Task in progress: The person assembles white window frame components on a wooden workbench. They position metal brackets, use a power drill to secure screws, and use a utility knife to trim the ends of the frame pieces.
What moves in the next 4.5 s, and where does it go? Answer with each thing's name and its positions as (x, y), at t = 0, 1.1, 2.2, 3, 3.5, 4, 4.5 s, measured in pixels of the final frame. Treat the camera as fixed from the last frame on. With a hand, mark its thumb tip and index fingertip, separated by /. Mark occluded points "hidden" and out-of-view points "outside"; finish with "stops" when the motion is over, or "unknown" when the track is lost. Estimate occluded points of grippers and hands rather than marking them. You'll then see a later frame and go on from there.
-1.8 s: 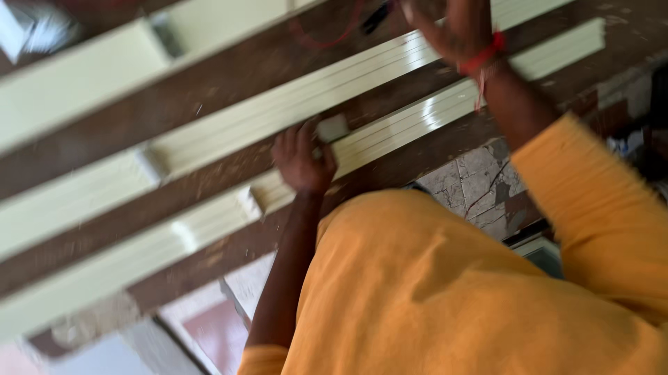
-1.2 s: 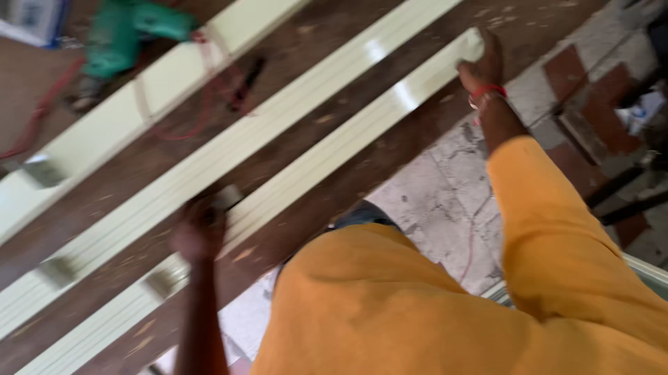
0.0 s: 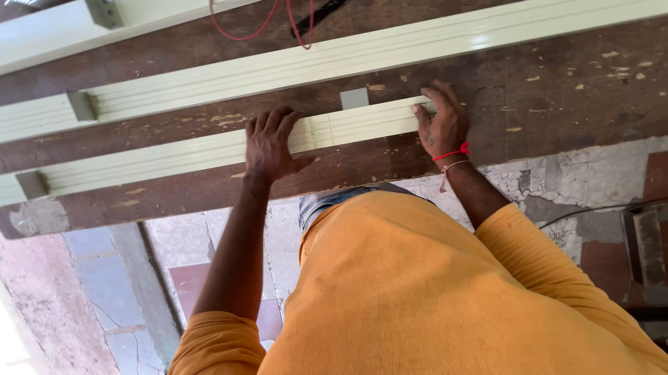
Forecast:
small metal angle bracket: (355, 99) (298, 108) (302, 123) (295, 122) (289, 107) (307, 123) (305, 123)
left hand: (314, 152)/(299, 111) (310, 152)/(296, 112) (320, 142)/(316, 105) (319, 140)/(306, 103) (303, 127)/(286, 98) (324, 141)/(315, 106) (326, 141)/(318, 106)
right hand: (416, 104)/(426, 89) (324, 127)/(323, 121) (344, 125)/(325, 121) (319, 124)/(325, 101) (304, 116)/(306, 104) (340, 124)/(347, 116) (340, 123)/(346, 115)

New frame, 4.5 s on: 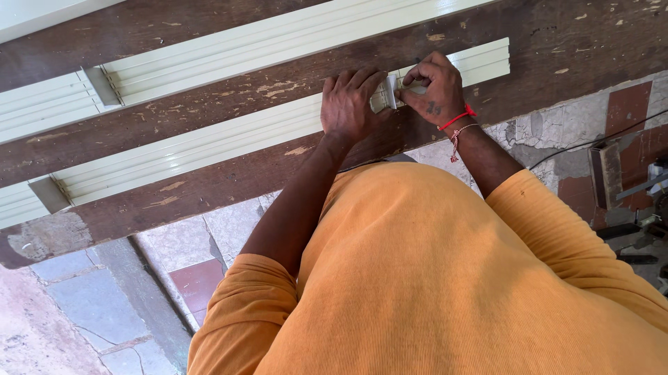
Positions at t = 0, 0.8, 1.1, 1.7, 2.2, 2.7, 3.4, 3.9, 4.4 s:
small metal angle bracket: (388, 93) (391, 93) (392, 93) (398, 99) (404, 97) (394, 105) (401, 104) (403, 107) (406, 102)
left hand: (388, 113)/(381, 75) (388, 113)/(382, 75) (390, 113)/(385, 74) (399, 118)/(392, 75) (401, 122)/(395, 79) (392, 126)/(386, 85) (398, 128)/(393, 83) (400, 126)/(396, 86) (405, 123)/(398, 81)
right hand: (400, 93)/(408, 83) (400, 94)/(410, 84) (400, 93)/(412, 84) (410, 93)/(416, 86) outside outside outside outside outside

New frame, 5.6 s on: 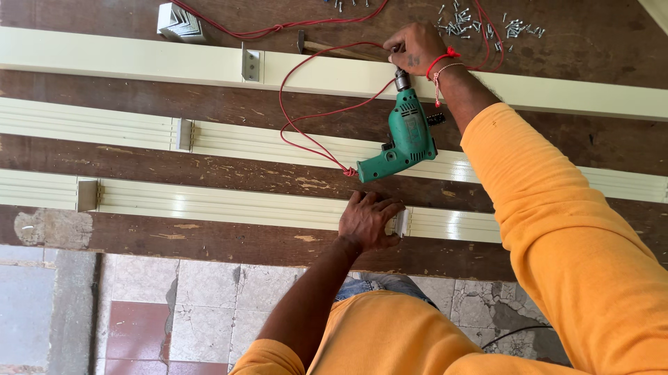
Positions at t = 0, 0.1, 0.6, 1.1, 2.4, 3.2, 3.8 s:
small metal angle bracket: (402, 222) (402, 222) (399, 222) (396, 225) (382, 231) (398, 221) (403, 221)
green corded power drill: (409, 133) (409, 133) (409, 133) (395, 135) (623, 203) (552, 244) (486, 253)
small silver screw: hidden hidden (394, 49) hidden hidden (455, 199) (428, 221)
left hand: (396, 239)/(399, 204) (395, 241)/(398, 204) (395, 240)/(399, 205) (395, 243)/(400, 209) (385, 244)/(387, 215) (394, 238)/(402, 205) (397, 238)/(405, 205)
right hand: (392, 58)/(388, 47) (394, 59)/(389, 49) (412, 74)/(417, 60) (395, 144)/(416, 121) (650, 194)/(639, 169) (560, 277)/(564, 263) (502, 281)/(493, 239)

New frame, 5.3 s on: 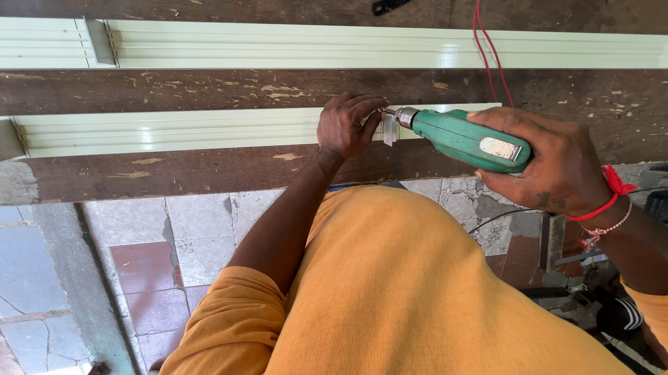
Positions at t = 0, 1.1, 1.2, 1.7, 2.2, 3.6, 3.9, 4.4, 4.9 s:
green corded power drill: (468, 141) (455, 140) (456, 138) (493, 130) (486, 138) (499, 139) (507, 145) (495, 156) (485, 162)
small silver screw: (380, 109) (383, 107) (386, 102) (416, 86) (404, 94) (419, 89) (425, 91) (424, 111) (417, 118)
left hand: (381, 113)/(383, 103) (381, 113)/(385, 91) (383, 118)/(381, 77) (385, 150)/(382, 85) (386, 119)/(381, 86) (388, 159)/(390, 101) (390, 147)/(393, 108) stops
right hand: (479, 175)/(476, 119) (469, 169)/(457, 124) (471, 166)/(463, 119) (500, 160)/(508, 108) (496, 170)/(503, 116) (501, 166)/(517, 114) (506, 173)/(522, 121) (499, 185)/(511, 134) (491, 193)/(498, 139)

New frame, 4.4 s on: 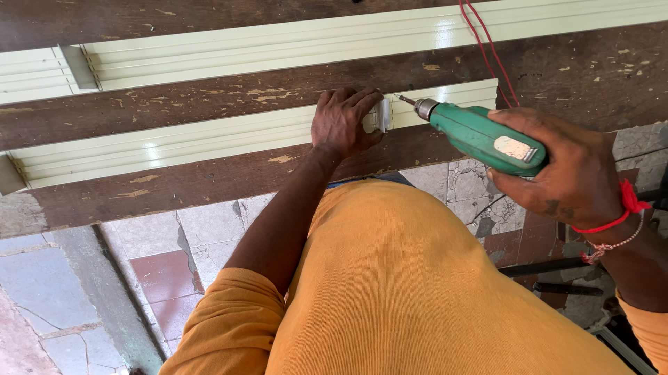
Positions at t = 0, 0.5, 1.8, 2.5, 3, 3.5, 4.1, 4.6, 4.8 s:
small metal angle bracket: (382, 115) (382, 116) (385, 116) (384, 115) (386, 109) (385, 108) (382, 93) (373, 68) (373, 68)
green corded power drill: (483, 139) (473, 146) (453, 145) (442, 138) (440, 135) (431, 130) (459, 102) (459, 90) (450, 95)
small silver screw: (403, 98) (397, 107) (396, 108) (394, 101) (393, 84) (389, 86) hidden hidden hidden
left hand: (378, 136)/(377, 94) (378, 136)/(378, 93) (379, 134)/(380, 95) (378, 136)/(380, 98) (380, 130)/(378, 96) (379, 131)/(380, 100) (371, 117)/(373, 78) outside outside
right hand: (490, 168)/(497, 114) (482, 177)/(484, 121) (467, 175)/(457, 123) (456, 172)/(444, 114) (437, 160)/(432, 123) (432, 153)/(425, 118) (459, 130)/(458, 75) (458, 124)/(470, 66) (449, 127)/(463, 71)

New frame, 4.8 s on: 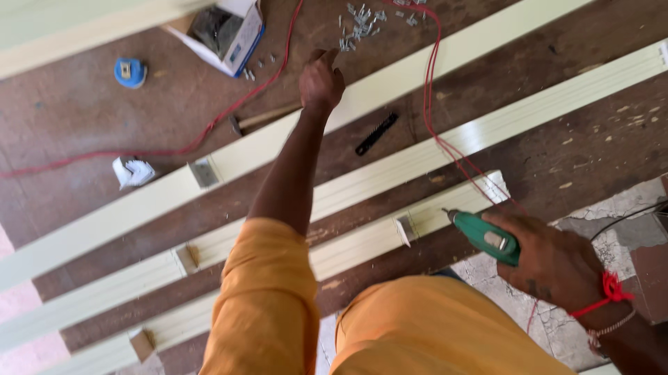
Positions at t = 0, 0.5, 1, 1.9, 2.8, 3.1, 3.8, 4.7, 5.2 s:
green corded power drill: (485, 236) (484, 241) (477, 233) (479, 249) (453, 300) (455, 300) (458, 300) (472, 302) (466, 303)
small silver screw: hidden hidden hidden hidden (381, 236) (381, 236) (365, 239) (410, 262) (412, 262)
left hand: (332, 69)/(336, 48) (333, 41)/(335, 38) (355, 46)/(343, 41) (333, 201)/(336, 208) (363, 225)/(375, 234) (364, 223)/(376, 234) (356, 225)/(376, 230) (411, 256)/(395, 221) (410, 258)/(397, 223)
right hand: (496, 269)/(490, 211) (489, 271)/(491, 215) (482, 261)/(482, 208) (487, 277)/(488, 230) (466, 330)/(464, 282) (465, 331)/(464, 281) (465, 327)/(472, 282) (485, 332)/(474, 284) (477, 333)/(465, 283)

